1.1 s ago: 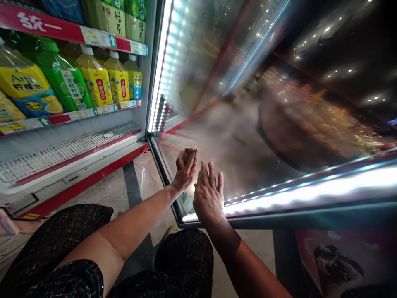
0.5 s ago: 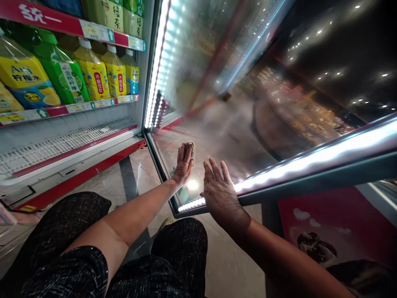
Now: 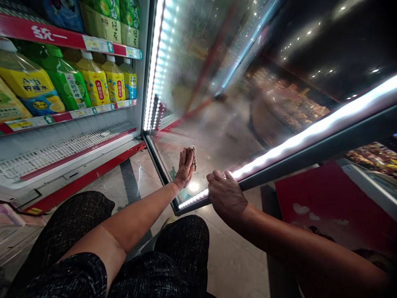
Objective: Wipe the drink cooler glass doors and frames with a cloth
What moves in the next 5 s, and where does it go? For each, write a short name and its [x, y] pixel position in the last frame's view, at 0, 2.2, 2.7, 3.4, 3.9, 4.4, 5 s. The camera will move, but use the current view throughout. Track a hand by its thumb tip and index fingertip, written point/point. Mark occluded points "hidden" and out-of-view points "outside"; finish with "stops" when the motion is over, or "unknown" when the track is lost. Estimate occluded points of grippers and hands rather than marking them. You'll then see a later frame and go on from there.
beige cleaning cloth: [190, 158] [208, 160] [201, 158] [204, 151] [204, 153] [196, 139] [191, 132]
glass cooler door with LED strips: [245, 89] [245, 96] [244, 93] [246, 84] [253, 82] stops
left hand: [193, 166]/[193, 152] [210, 172]/[216, 160] [208, 171]/[211, 158] [209, 163]/[212, 148] [207, 162]/[210, 146] [199, 148]/[195, 132] [195, 138]/[191, 122]
right hand: [212, 189]/[210, 189] [214, 184]/[214, 187] [211, 188]/[215, 190] [212, 189]/[216, 192] [219, 183]/[223, 186] [215, 182]/[222, 184] [217, 181]/[224, 185]

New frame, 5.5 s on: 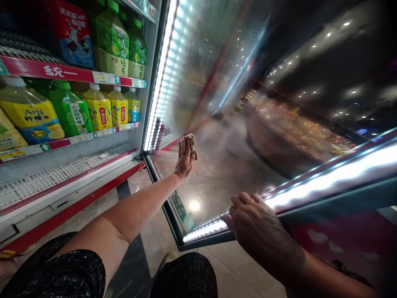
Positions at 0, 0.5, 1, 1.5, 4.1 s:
beige cleaning cloth: [189, 147] [185, 145] [178, 137] [174, 133] [160, 114]
glass cooler door with LED strips: [257, 111] [257, 111] [252, 119] [245, 124] [232, 127]
left hand: [194, 152]/[189, 136] [190, 151]/[186, 136] [184, 142]/[180, 128] [179, 137]/[174, 125] [163, 109]/[163, 107]
right hand: [224, 215]/[232, 221] [203, 188]/[213, 171] [196, 183]/[207, 169] [196, 182]/[205, 167] [195, 187]/[204, 167]

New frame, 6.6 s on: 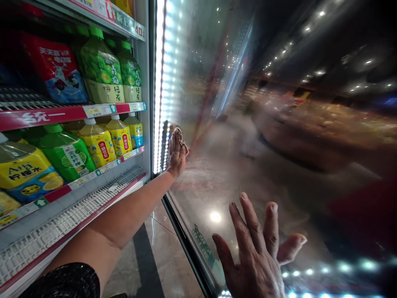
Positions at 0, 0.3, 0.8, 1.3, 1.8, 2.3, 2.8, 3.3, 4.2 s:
beige cleaning cloth: [179, 142] [179, 140] [187, 150] [186, 146] [198, 160] [209, 171] [219, 184] [226, 190] [225, 189]
glass cooler door with LED strips: [276, 145] [278, 144] [283, 143] [285, 142] [297, 139] [311, 135] [307, 134] [312, 139] [311, 139]
left hand: [185, 144]/[179, 129] [187, 144]/[181, 129] [192, 153]/[187, 136] [195, 155]/[190, 138] [207, 173]/[203, 154] [215, 179]/[213, 160] [226, 195]/[228, 178] [233, 204]/[237, 183] [235, 206]/[235, 183]
right hand: [224, 231]/[232, 203] [225, 231]/[234, 203] [224, 232]/[232, 205] [227, 233]/[235, 205] [227, 222]/[246, 197] [234, 226]/[253, 199] [236, 225]/[251, 198] [242, 230]/[255, 201] [243, 231]/[259, 203]

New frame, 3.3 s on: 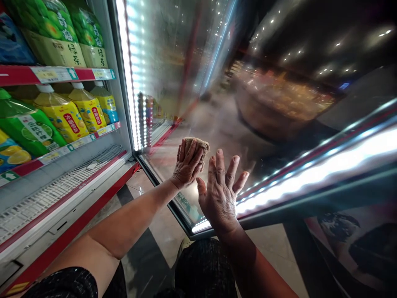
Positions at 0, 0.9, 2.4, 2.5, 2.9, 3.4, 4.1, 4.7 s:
beige cleaning cloth: [194, 153] [194, 153] hidden [224, 162] [230, 156] [225, 150] [203, 132] [179, 114]
glass cooler door with LED strips: [249, 106] [249, 106] [254, 113] [257, 110] [265, 96] [261, 94] [247, 97] [233, 98]
right hand: [203, 178]/[211, 156] [203, 178]/[215, 157] [212, 184]/[240, 159] [212, 183]/[246, 160] [214, 179]/[260, 161] [213, 172]/[249, 153] [204, 167]/[233, 146] [193, 162]/[214, 141]

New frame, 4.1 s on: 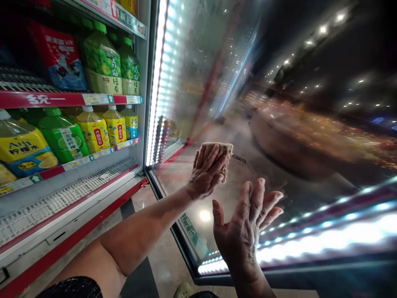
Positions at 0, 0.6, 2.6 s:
beige cleaning cloth: [216, 159] [194, 139] [164, 117]
glass cooler door with LED strips: [267, 132] [250, 131] [233, 138]
left hand: [222, 175]/[226, 155] [200, 149]/[199, 129] [168, 117]/[165, 107]
right hand: [215, 201]/[250, 183] [202, 191]/[227, 172] [178, 155]/[188, 138]

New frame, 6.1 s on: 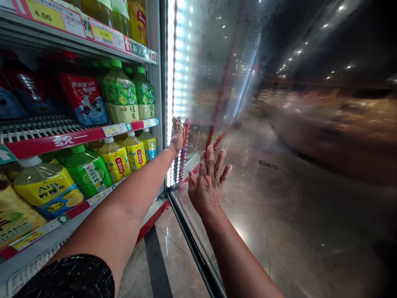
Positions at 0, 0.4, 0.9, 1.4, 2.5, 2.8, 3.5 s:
beige cleaning cloth: [177, 129] [179, 127] [182, 125] [190, 129] [199, 137] [197, 137] [202, 137]
glass cooler door with LED strips: [281, 149] [283, 150] [291, 149] [299, 149] [311, 150] [321, 149] outside
right hand: [194, 172]/[202, 152] [194, 173]/[202, 152] [195, 174]/[204, 152] [196, 175]/[205, 152] [208, 177]/[213, 149] [211, 180]/[212, 152] [239, 198]/[234, 163]

